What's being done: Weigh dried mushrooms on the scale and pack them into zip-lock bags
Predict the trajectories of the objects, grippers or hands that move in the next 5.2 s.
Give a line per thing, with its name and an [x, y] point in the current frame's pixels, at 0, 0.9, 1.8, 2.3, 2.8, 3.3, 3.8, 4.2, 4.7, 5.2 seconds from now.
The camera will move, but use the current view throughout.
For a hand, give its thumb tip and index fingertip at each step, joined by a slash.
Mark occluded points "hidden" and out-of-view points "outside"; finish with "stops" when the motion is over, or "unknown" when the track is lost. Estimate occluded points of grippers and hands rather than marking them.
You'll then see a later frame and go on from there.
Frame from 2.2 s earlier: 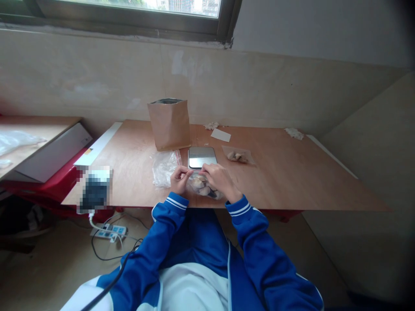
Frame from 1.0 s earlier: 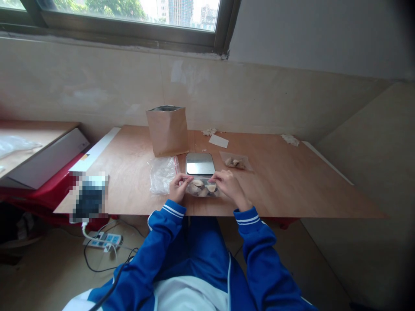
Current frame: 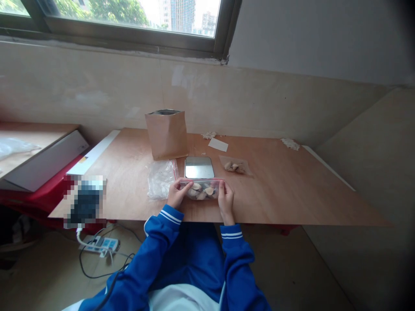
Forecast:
filled zip-lock bag of mushrooms: [202, 189] [201, 192] [198, 194] [197, 194] [198, 197] [196, 200] [198, 198] [199, 191] [215, 177] [239, 169]
left hand: [193, 183]/[192, 182] [190, 181]/[189, 181] [196, 187]/[195, 187] [195, 187]/[194, 187] [189, 186]/[191, 187] [192, 185]/[193, 185] [185, 183]/[187, 183] [177, 175]/[178, 179] [192, 161]/[196, 164] [161, 118]/[158, 108]
right hand: [222, 181]/[213, 181] [209, 185]/[209, 184] [204, 188]/[204, 189] [200, 187]/[200, 188] [207, 187]/[203, 192] [200, 188]/[196, 191] [204, 187]/[205, 190] [215, 177]/[215, 184] [231, 168]/[226, 170] [248, 157]/[261, 154]

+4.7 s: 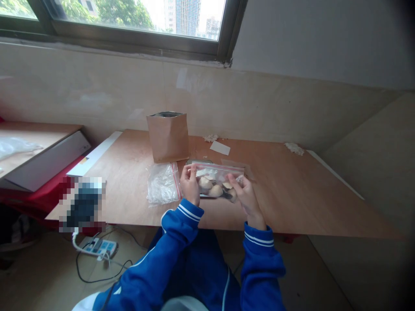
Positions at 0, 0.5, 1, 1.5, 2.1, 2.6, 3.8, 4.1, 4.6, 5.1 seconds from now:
filled zip-lock bag of mushrooms: [216, 182] [240, 174] [238, 169] [240, 171] [243, 172] stops
brown kraft paper pouch: [169, 136] [169, 136] [169, 136] [170, 142] [176, 161] [176, 160] [176, 162] [178, 162] [176, 161] [173, 160]
bunch of tan dried mushroom slices: hidden hidden hidden hidden hidden hidden hidden [183, 178] [212, 164] [200, 173]
left hand: [193, 165]/[196, 168] [162, 121]/[159, 110] [157, 112]/[156, 108] [163, 130]/[157, 125] [172, 168]/[172, 165] [176, 170]/[176, 168] [174, 170]/[174, 167] [173, 168]/[173, 165] [167, 163]/[168, 161] [165, 163]/[165, 161]
right hand: [233, 173]/[228, 175] [251, 162]/[264, 158] [239, 167]/[245, 167] [241, 167]/[246, 165] [178, 175]/[174, 170] [161, 162]/[164, 161] [183, 178]/[174, 175] [190, 181]/[183, 180] [213, 167]/[214, 168] [206, 165]/[206, 165]

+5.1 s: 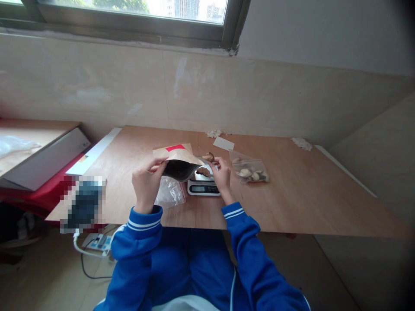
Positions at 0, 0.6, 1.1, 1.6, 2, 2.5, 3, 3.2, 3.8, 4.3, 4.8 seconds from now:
left hand: [167, 162]/[167, 160] [168, 163]/[168, 161] [170, 169]/[170, 166] [171, 171]/[172, 168] [172, 167]/[174, 163] [171, 157]/[172, 154] [171, 157]/[171, 155] [170, 157]/[170, 154] [171, 157]/[171, 155] [171, 160]/[172, 157] [170, 164]/[171, 160]
right hand: [210, 163]/[210, 163] [221, 169]/[210, 170] unknown

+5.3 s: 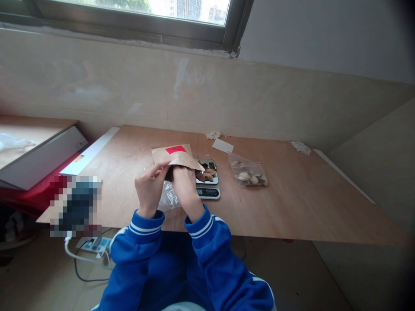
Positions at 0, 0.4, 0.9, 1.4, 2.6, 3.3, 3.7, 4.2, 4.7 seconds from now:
brown kraft paper pouch: [176, 157] [176, 158] [176, 158] [176, 158] [166, 141] [164, 139] [166, 133] stops
tan and black dried mushroom piece: hidden hidden hidden [185, 171] [187, 203] [187, 214] [208, 211] [220, 201] [231, 191]
left hand: [168, 167]/[169, 163] [168, 168]/[169, 165] [167, 167]/[168, 164] [165, 161]/[165, 158] [146, 126]/[138, 120] [145, 137]/[142, 133] [153, 151]/[151, 149] [179, 184]/[173, 191] [174, 186]/[172, 191]
right hand: [174, 168]/[168, 164] [166, 165]/[163, 159] [171, 169]/[168, 162] [188, 186]/[183, 185] [208, 173]/[201, 173] [189, 218]/[183, 212] [208, 208]/[201, 201] [230, 179]/[227, 176] [213, 165]/[214, 166]

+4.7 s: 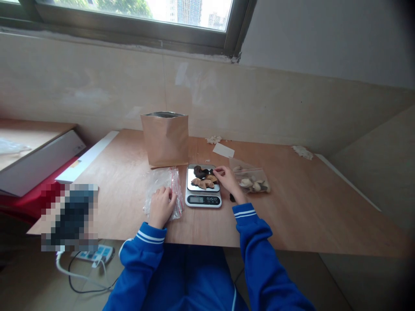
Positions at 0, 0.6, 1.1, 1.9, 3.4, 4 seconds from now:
clear zip-lock bag with red seal: [163, 186] [163, 186] [166, 192] [158, 193] [164, 199] [166, 197]
tan and black dried mushroom piece: [232, 198] [232, 198] [232, 198] [235, 198] [212, 176] [212, 176]
small dark dried mushroom piece: [213, 172] [228, 186] stops
left hand: [173, 193]/[172, 198] [173, 193]/[172, 198] [181, 198]/[180, 206] [156, 190]/[152, 207] [164, 197]/[162, 212] [168, 195]/[166, 211]
right hand: [214, 171]/[214, 172] [230, 181]/[230, 186] [205, 207]/[201, 206] [230, 195]/[232, 190] [233, 195]/[226, 196] [233, 195]/[226, 196]

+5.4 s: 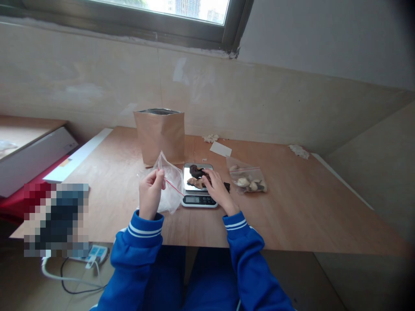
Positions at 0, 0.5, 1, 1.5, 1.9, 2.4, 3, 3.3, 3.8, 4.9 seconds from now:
clear zip-lock bag with red seal: [167, 183] [166, 183] [166, 183] [167, 184] [176, 184] [173, 183] [172, 183] [173, 184] [178, 185] [176, 182]
bunch of tan dried mushroom slices: [196, 182] [196, 182] [196, 182] [196, 182] [196, 182] [197, 182] [207, 181] [214, 179] [199, 162] [179, 179]
tan and black dried mushroom piece: hidden hidden [211, 173] [216, 174] [202, 168] [191, 174] [176, 181] [176, 183] hidden hidden
left hand: [163, 171]/[162, 187] [162, 171]/[162, 187] [161, 172]/[161, 188] [164, 173]/[163, 189] [173, 173]/[172, 187] [166, 171]/[167, 184] [166, 171]/[165, 184] [166, 171]/[167, 184] [175, 175]/[173, 188] [168, 174]/[168, 187]
right hand: [204, 177]/[201, 170] [210, 169]/[206, 164] [215, 169]/[213, 167] [211, 172]/[211, 170] [203, 163]/[204, 172] [198, 171]/[204, 169] [205, 181]/[208, 177] [210, 176]/[212, 175] [199, 155]/[197, 157] [198, 172]/[194, 164]

